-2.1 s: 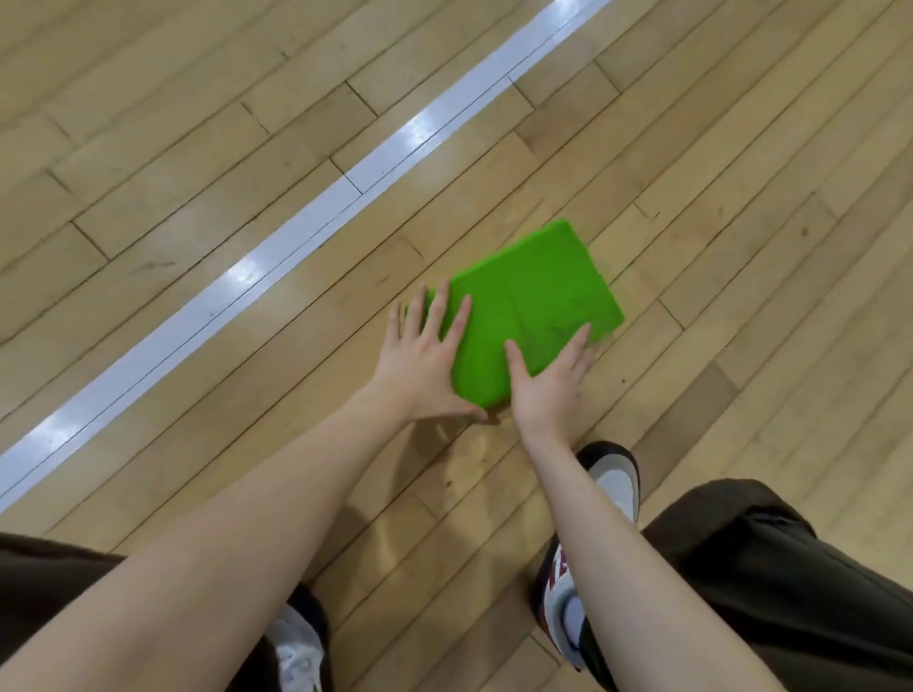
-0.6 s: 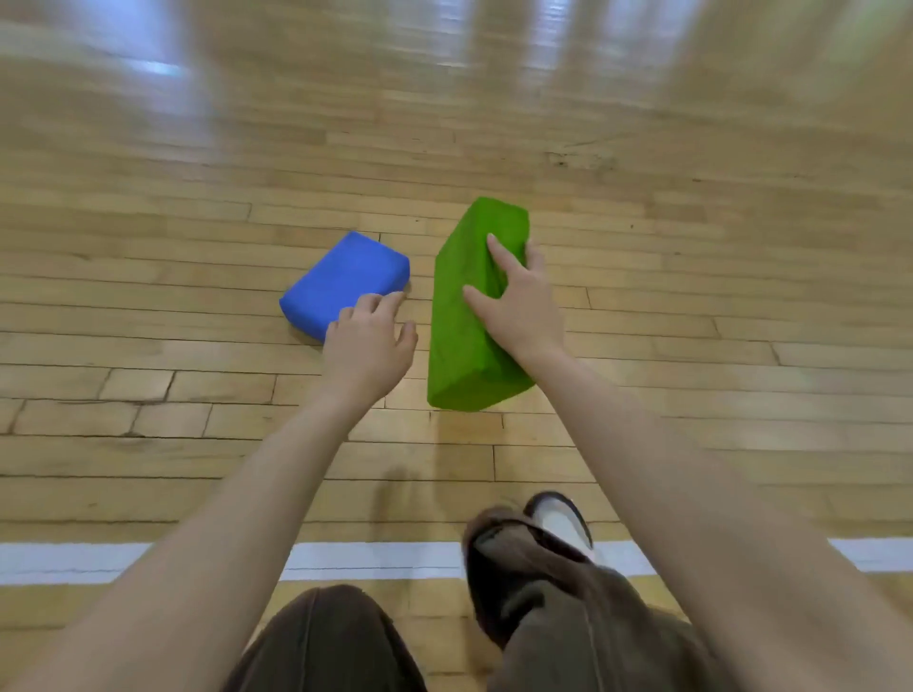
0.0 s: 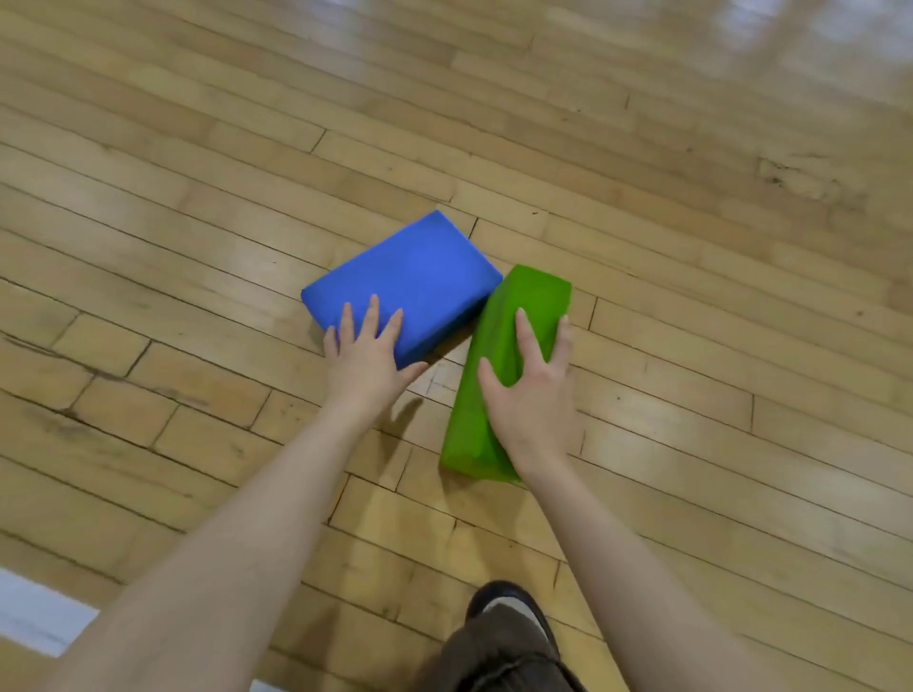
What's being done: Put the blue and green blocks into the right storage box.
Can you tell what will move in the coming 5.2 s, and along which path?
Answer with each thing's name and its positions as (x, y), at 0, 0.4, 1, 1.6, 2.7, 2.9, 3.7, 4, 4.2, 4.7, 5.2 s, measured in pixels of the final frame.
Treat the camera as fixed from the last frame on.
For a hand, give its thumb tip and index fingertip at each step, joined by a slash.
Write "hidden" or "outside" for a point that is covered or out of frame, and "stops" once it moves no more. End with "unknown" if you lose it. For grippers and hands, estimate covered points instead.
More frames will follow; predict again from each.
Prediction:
green foam block: (506, 371) (507, 371) (520, 390) (458, 403) hidden hidden hidden hidden hidden hidden hidden
blue foam block: (402, 285) (402, 287) (406, 336) (370, 348) hidden hidden hidden hidden hidden hidden hidden
left hand: (421, 355)/(395, 305) (410, 356)/(391, 313) (380, 361)/(373, 326) (373, 410)/(348, 337) unknown
right hand: (483, 356)/(524, 304) (485, 355)/(525, 303) (496, 376)/(538, 322) (427, 398)/(458, 337) unknown

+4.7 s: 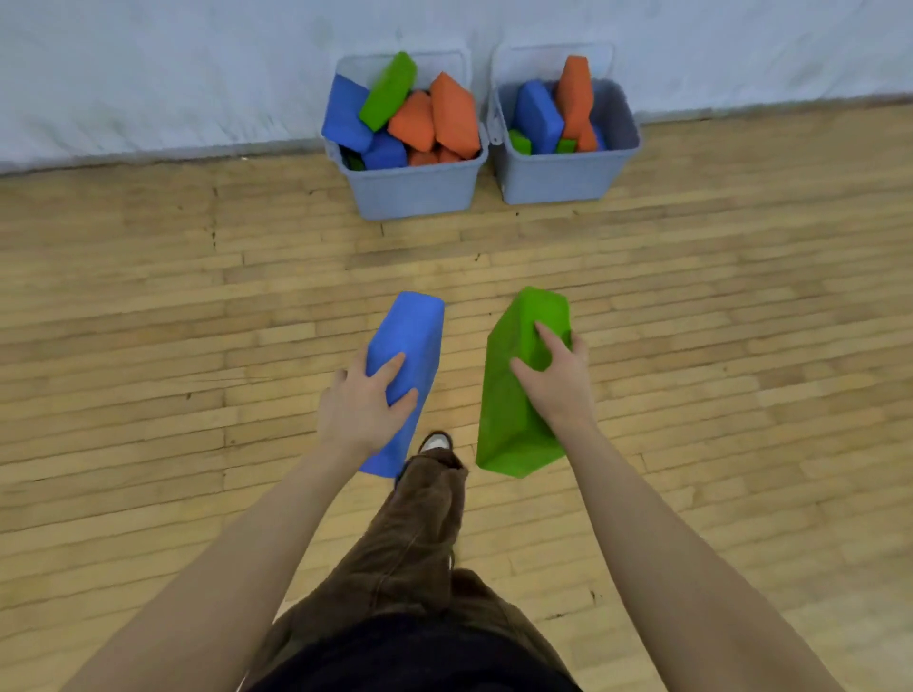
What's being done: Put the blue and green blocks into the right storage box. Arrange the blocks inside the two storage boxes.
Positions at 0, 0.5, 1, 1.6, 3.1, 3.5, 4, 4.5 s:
green foam block: (524, 381) (579, 198) (657, 112) (643, 39) (611, 109) stops
blue foam block: (402, 380) (491, 171) (599, 43) (593, 6) (613, 78) (593, 60) (517, 79) (482, 83)
left hand: (411, 386)/(399, 348) (506, 156)/(493, 136) (617, 26)/(606, 10) outside (625, 73)/(620, 66) (610, 55)/(605, 47) (526, 61)/(521, 56) (497, 91)/(478, 78)
right hand: (514, 358)/(542, 320) (576, 152)/(597, 129) (664, 61)/(679, 48) outside (628, 64)/(623, 48) (615, 48)/(604, 36) (532, 59)/(522, 46) (495, 75)/(492, 56)

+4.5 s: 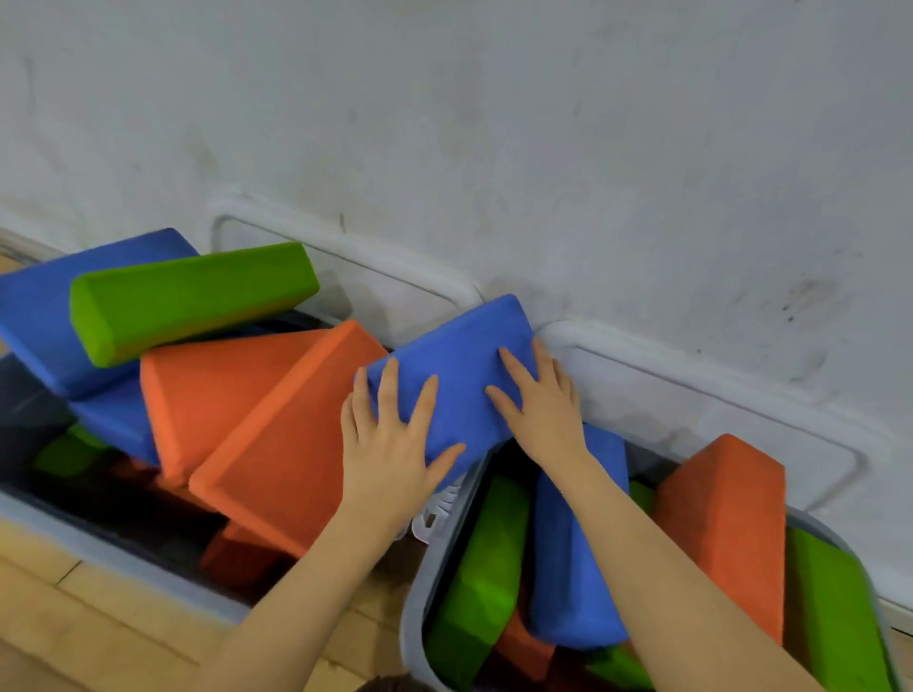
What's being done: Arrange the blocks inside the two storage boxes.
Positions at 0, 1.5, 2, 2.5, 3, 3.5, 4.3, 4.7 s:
blue foam block: (456, 385) (482, 356) (490, 369) (513, 398) stops
blue foam block: (575, 549) (575, 549) (575, 549) (575, 549) (589, 530) (667, 571) (798, 489) (663, 312)
orange foam block: (722, 535) (722, 535) (722, 535) (722, 535) (751, 576) (762, 637) (887, 536) (789, 399)
left hand: (457, 437)/(422, 378) (451, 369)/(437, 337) (474, 395)/(456, 347) (629, 554)/(602, 510) (648, 614)/(611, 533) (738, 660)/(703, 575) outside/(817, 575) (650, 439)/(637, 370)
right hand: (487, 389)/(504, 342) (515, 402)/(532, 375) (531, 425)/(540, 397) (716, 583)/(704, 506) (739, 622)/(766, 542) (827, 674)/(808, 609) (911, 674)/outside (761, 508)/(820, 430)

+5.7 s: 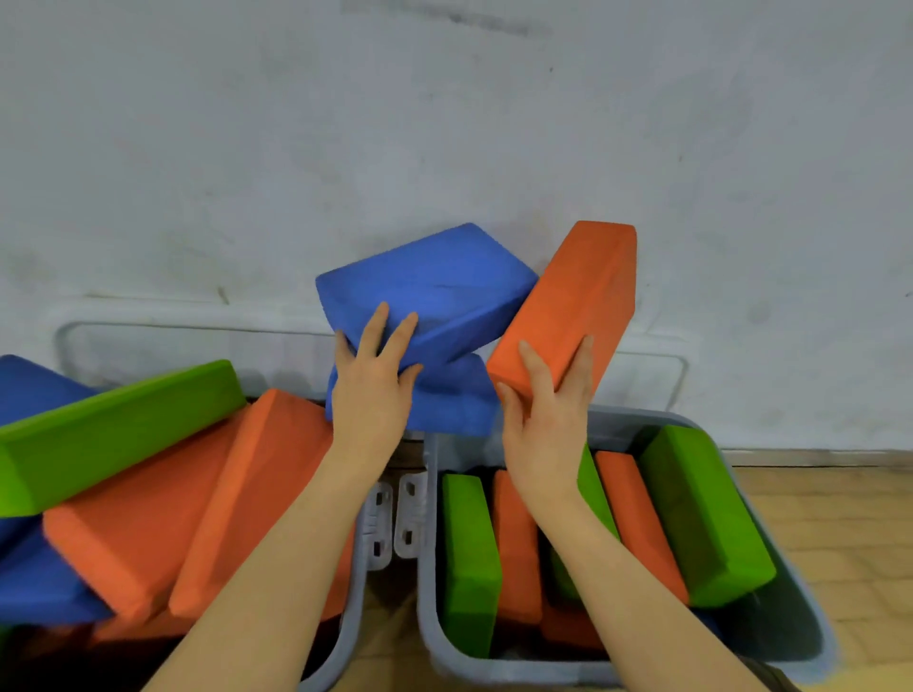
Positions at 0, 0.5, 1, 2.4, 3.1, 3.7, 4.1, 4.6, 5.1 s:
blue foam block: (425, 297) (426, 346) (392, 354) (417, 363) (403, 377) stops
orange foam block: (566, 314) (514, 275) (480, 323) (446, 305) (426, 301) (417, 302) (423, 322) stops
orange foam block: (264, 499) (264, 499) (264, 499) (264, 499) (264, 499) (274, 502) (287, 498) (295, 504) (293, 505)
left hand: (412, 362)/(405, 313) (453, 331)/(442, 271) (450, 362)/(435, 308) (379, 360)/(366, 320) (417, 400)/(345, 332) (360, 464)/(310, 441) (318, 489)/(252, 449) (304, 535)/(242, 505) (313, 533)/(215, 511)
right hand: (505, 379)/(518, 339) (500, 372)/(499, 327) (468, 391)/(489, 337) (506, 341)/(510, 301) (482, 348)/(503, 302) (456, 359)/(464, 312) (384, 440)/(373, 411) (371, 452)/(366, 416) (370, 451)/(363, 410)

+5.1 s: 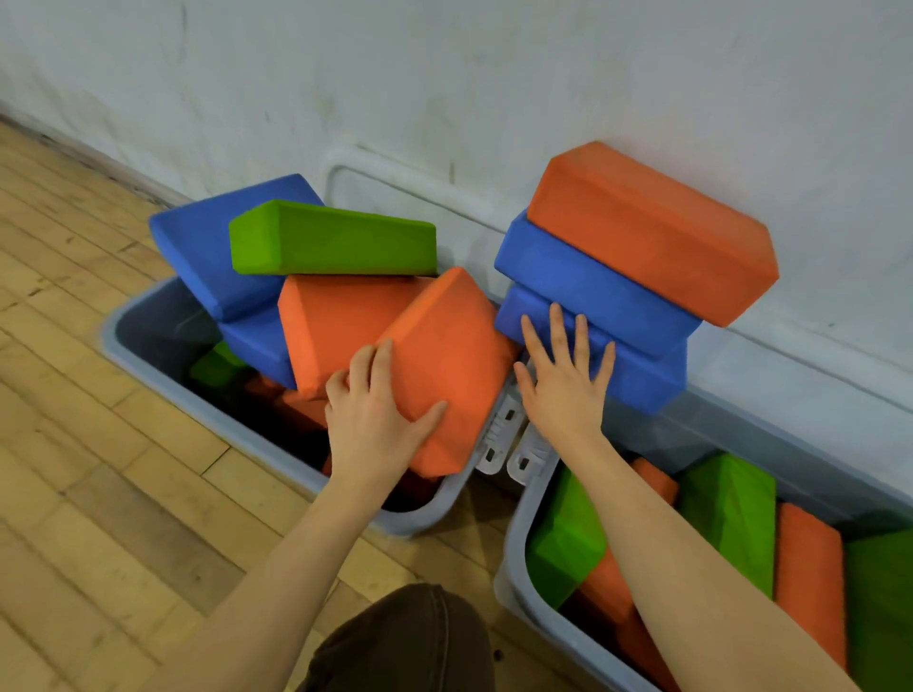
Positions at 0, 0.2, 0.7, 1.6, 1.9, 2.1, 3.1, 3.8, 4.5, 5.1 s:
orange foam block: (439, 371) (436, 362) (419, 333) (376, 379) stops
green foam block: (566, 539) (566, 539) (566, 539) (566, 539) (566, 539) (573, 520) (574, 512) (612, 476) (603, 455) (605, 453)
orange foam block: (621, 554) (621, 554) (621, 554) (621, 554) (621, 554) (639, 537) (639, 529) (673, 496) (667, 470) (663, 470)
left hand: (448, 399)/(383, 341) (439, 372)/(400, 312) (419, 352)/(396, 292) (531, 420)/(526, 375) (605, 545)/(613, 476) (599, 557)/(612, 488) (573, 549)/(582, 497) (620, 544)/(640, 463) (579, 508)/(614, 453) (612, 487)/(619, 443)
right hand: (522, 364)/(533, 321) (532, 364)/(541, 322) (522, 371)/(530, 333) (584, 421)/(581, 392) (640, 561)/(634, 513) (604, 581)/(623, 508) (634, 570)/(642, 526) (631, 575)/(658, 500) (639, 525)/(668, 466) (636, 513)/(664, 455)

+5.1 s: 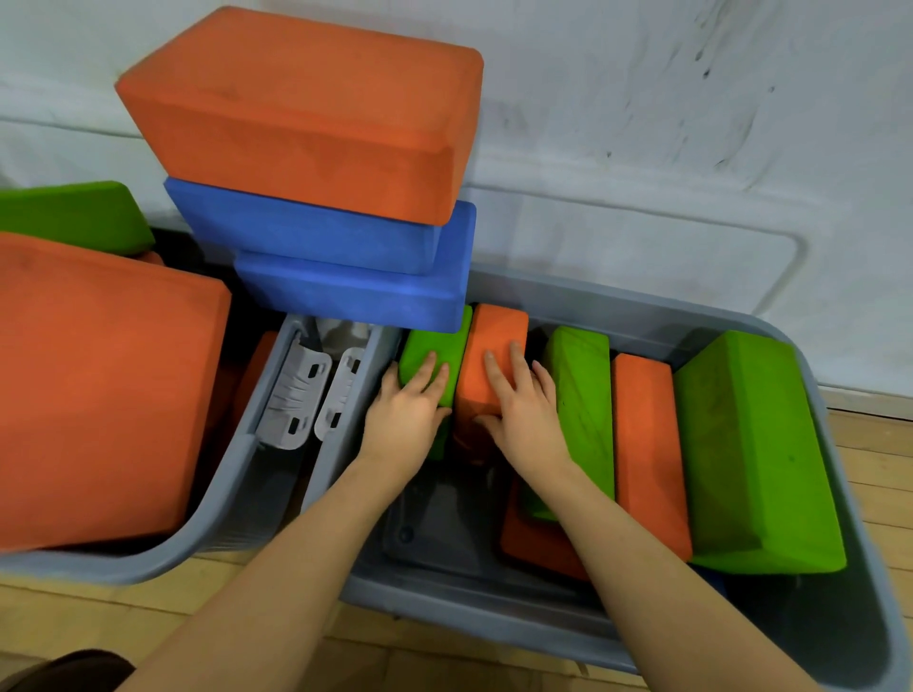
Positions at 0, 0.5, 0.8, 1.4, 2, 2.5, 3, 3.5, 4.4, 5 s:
orange foam block: (491, 371) (493, 374) (511, 363) stops
green foam block: (578, 414) (578, 414) (578, 414) (585, 424) (568, 483) (584, 422) (564, 414) (573, 439) (394, 424) (408, 461)
orange foam block: (649, 452) (649, 452) (649, 452) (662, 443) (671, 509) (671, 442) (656, 413) (699, 458) (497, 464) (488, 508)
left hand: (445, 408)/(442, 358) (439, 434)/(438, 389) (522, 456)/(510, 411) (568, 512)/(584, 445) (610, 434)/(602, 383) (641, 516)/(613, 392) (583, 497)/(588, 390) (628, 523)/(616, 383) (404, 469)/(424, 335) (404, 525)/(423, 463)
right hand: (482, 424)/(492, 354) (487, 431)/(497, 358) (591, 475)/(606, 444) (629, 543)/(656, 457) (671, 460)/(671, 424) (682, 430)/(677, 399) (624, 480)/(653, 377) (674, 503)/(685, 395) (484, 451)/(499, 350) (466, 546)/(486, 467)

